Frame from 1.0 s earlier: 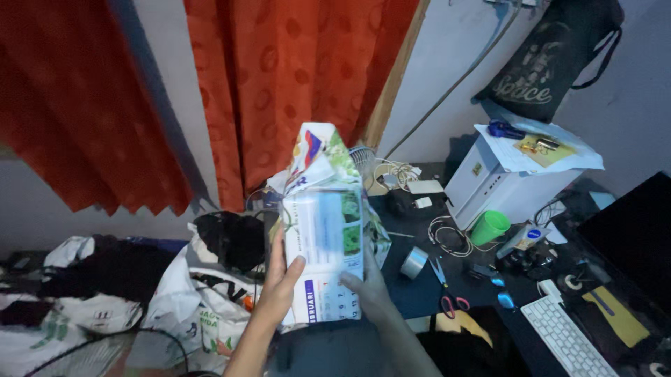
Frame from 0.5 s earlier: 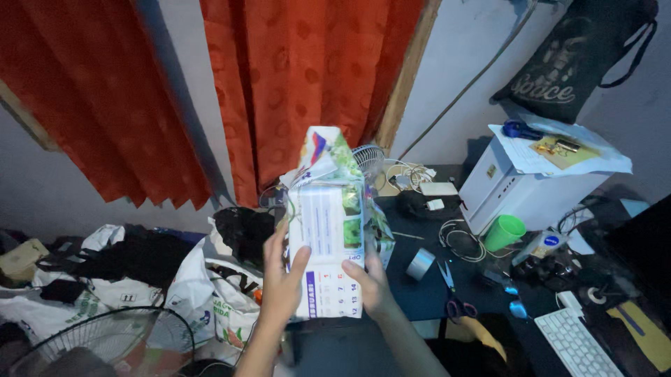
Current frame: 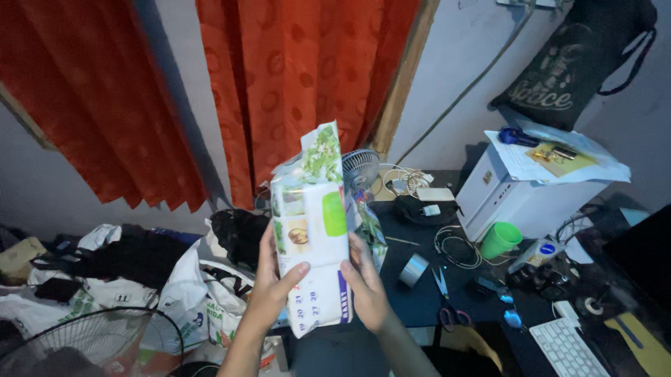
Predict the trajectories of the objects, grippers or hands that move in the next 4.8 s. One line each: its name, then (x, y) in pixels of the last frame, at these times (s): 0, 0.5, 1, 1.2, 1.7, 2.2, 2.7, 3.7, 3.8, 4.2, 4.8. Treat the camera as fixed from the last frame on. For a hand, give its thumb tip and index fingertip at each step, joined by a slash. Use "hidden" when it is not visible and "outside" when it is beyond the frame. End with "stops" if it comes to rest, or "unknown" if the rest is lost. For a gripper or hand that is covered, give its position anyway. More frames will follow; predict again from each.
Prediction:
package wrapped in calendar paper: (313, 239) (323, 229) (316, 218) (306, 208) (327, 219) (322, 221) (358, 238) (378, 275) (377, 273) (376, 277) (374, 271)
left hand: (305, 265)/(279, 220) (312, 258)/(291, 212) (278, 233)/(290, 213) (281, 225)/(283, 200) (289, 181)/(335, 216) (309, 265)/(302, 200) (328, 239)/(329, 217) (349, 317)/(341, 265) (356, 319)/(341, 266) (355, 322)/(338, 277) (321, 305)/(311, 279)
right hand: (343, 264)/(343, 234) (359, 260)/(353, 227) (346, 267)/(340, 242) (346, 250)/(337, 232) (373, 185)/(336, 200) (339, 284)/(337, 237) (357, 304)/(395, 248) (375, 324)/(395, 303) (375, 319)/(394, 304) (373, 321)/(393, 309) (424, 325)/(428, 313)

